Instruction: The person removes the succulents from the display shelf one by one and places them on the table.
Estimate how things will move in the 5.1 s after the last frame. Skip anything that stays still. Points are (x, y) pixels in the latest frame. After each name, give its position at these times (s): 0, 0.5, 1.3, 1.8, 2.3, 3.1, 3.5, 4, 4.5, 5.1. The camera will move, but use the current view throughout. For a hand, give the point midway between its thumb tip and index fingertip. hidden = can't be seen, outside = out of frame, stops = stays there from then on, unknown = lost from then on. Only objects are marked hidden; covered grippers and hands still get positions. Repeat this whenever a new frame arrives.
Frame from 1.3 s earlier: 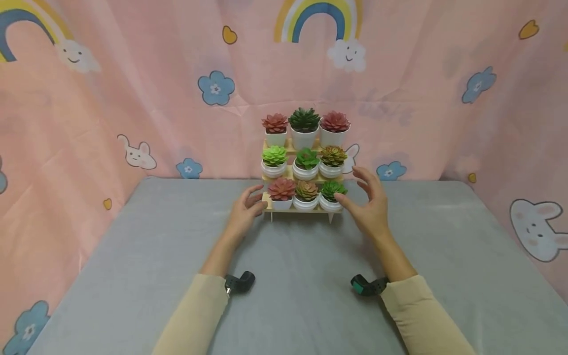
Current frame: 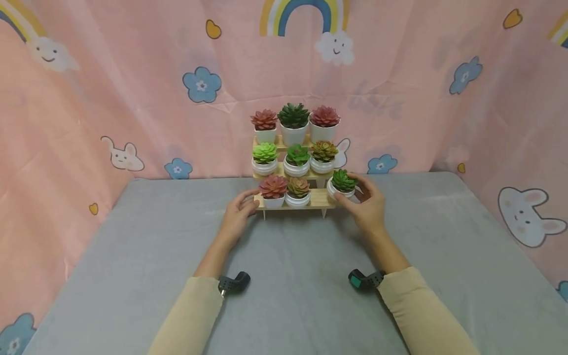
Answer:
small dark green succulent in round white pot: (342, 185) (351, 172) (345, 173) stops
right hand: (347, 184) (356, 171) (349, 172) (360, 162) (348, 154) (312, 185) (304, 190) stops

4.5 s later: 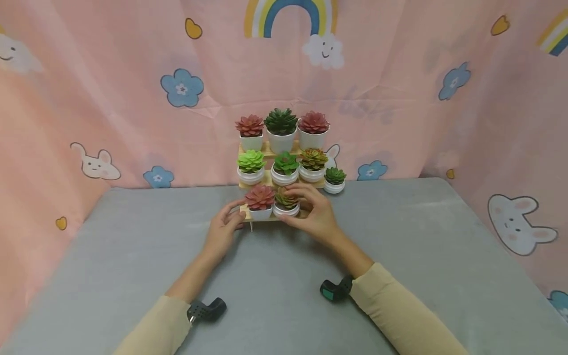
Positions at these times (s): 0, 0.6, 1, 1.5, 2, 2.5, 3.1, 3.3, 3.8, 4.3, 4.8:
orange-brown succulent in round white pot: (286, 202) (288, 201) (309, 182) (352, 161) (362, 168) (359, 181) stops
right hand: (291, 206) (294, 202) (316, 183) (356, 161) (366, 166) (364, 177) (362, 179) (362, 180) (369, 169) (364, 149) (294, 183)

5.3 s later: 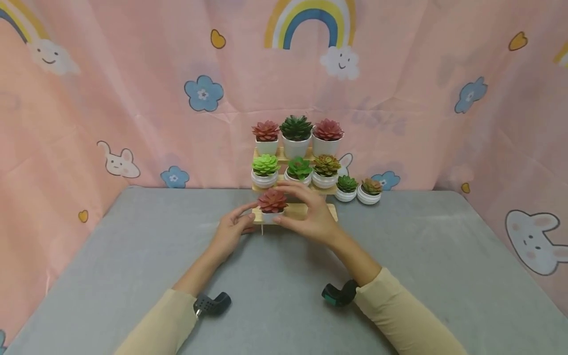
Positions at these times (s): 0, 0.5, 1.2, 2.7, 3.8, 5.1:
pink-red succulent in angular white pot: (272, 205) (272, 206) (272, 207) (368, 154) (399, 181) (393, 191)
right hand: (282, 204) (276, 207) (279, 208) (374, 153) (402, 177) (399, 187)

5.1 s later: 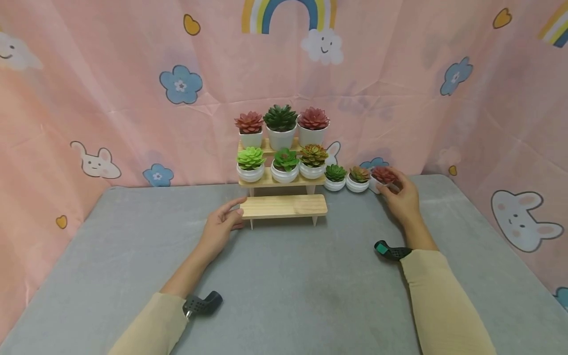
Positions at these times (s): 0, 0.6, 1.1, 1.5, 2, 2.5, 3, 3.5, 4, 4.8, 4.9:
yellow-olive succulent in round white pot: (312, 161) (312, 161) (312, 161) (312, 161) (312, 161) (312, 161) (312, 161) (312, 161) (313, 163) (342, 169) (343, 171)
right hand: (388, 175) (387, 175) (387, 174) (391, 152) (354, 143) (323, 156) (316, 160) (316, 160) (319, 161) (349, 166) (350, 168)

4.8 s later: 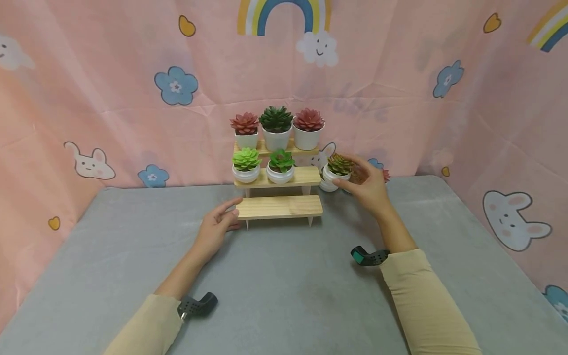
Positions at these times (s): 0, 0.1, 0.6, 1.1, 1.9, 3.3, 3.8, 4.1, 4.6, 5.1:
yellow-olive succulent in round white pot: (337, 170) (338, 171) (335, 182) (334, 192) (334, 195) (337, 199) stops
right hand: (344, 167) (345, 169) (344, 181) (342, 189) (341, 194) (314, 171) (288, 167) (290, 163) (282, 169) (283, 167)

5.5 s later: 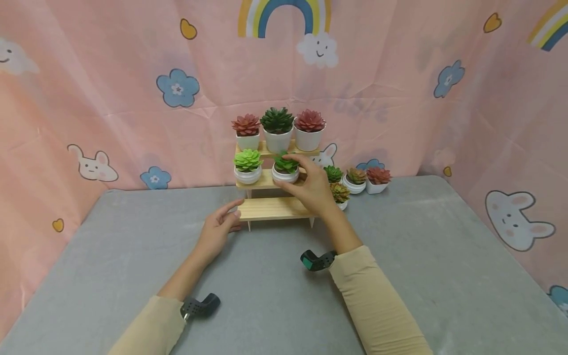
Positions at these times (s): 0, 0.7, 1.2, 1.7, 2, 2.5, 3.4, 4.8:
leafy green succulent in round white pot: (286, 169) (309, 166) (356, 172) (365, 179) (368, 183) (365, 194) (363, 198) (356, 209)
right hand: (287, 169) (312, 168) (360, 174) (369, 179) (373, 184) (370, 194) (366, 198) (335, 169)

